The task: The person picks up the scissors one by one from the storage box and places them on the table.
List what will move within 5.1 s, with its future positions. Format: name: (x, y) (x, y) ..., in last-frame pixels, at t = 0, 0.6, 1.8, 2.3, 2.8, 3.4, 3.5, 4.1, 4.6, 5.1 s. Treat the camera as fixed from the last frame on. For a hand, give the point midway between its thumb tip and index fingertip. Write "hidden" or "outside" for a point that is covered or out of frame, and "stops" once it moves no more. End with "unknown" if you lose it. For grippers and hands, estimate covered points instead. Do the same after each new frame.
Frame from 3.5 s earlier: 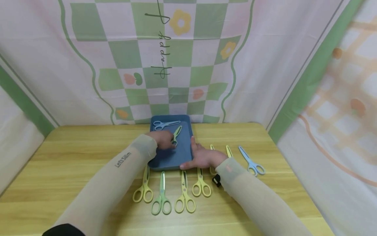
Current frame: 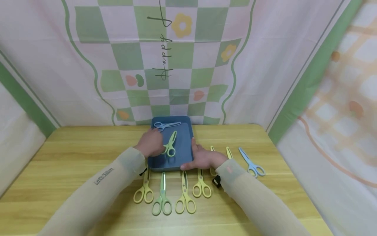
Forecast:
green scissors: (171, 144) (153, 146) (137, 165) (138, 166) (139, 167) stops
left hand: (168, 148) (147, 154) (132, 172) (133, 174) (134, 175) (135, 177) (135, 176) (162, 129) (172, 118) (175, 129)

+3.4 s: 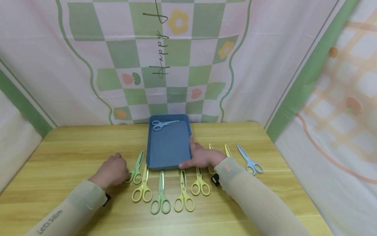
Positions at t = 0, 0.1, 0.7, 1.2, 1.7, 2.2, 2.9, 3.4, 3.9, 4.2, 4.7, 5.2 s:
light blue scissors: (164, 124) (164, 124) (164, 124) (164, 124) (165, 123) (167, 127) (167, 131) (168, 136) stops
left hand: (132, 176) (133, 176) (160, 128) (170, 117) (173, 128) (176, 132) (172, 138) (175, 144) (167, 137) stops

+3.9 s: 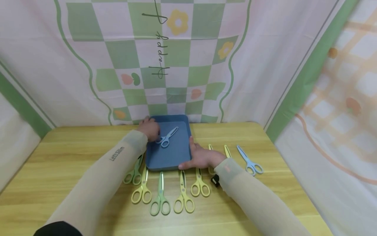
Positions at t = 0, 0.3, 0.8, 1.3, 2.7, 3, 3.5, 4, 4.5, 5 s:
light blue scissors: (168, 136) (168, 136) (168, 136) (168, 136) (145, 137) (132, 145) (116, 160) (116, 166) (118, 166) hidden
left hand: (167, 137) (166, 136) (167, 137) (167, 136) (140, 143) (129, 152) (114, 167) (115, 173) (116, 174) unknown

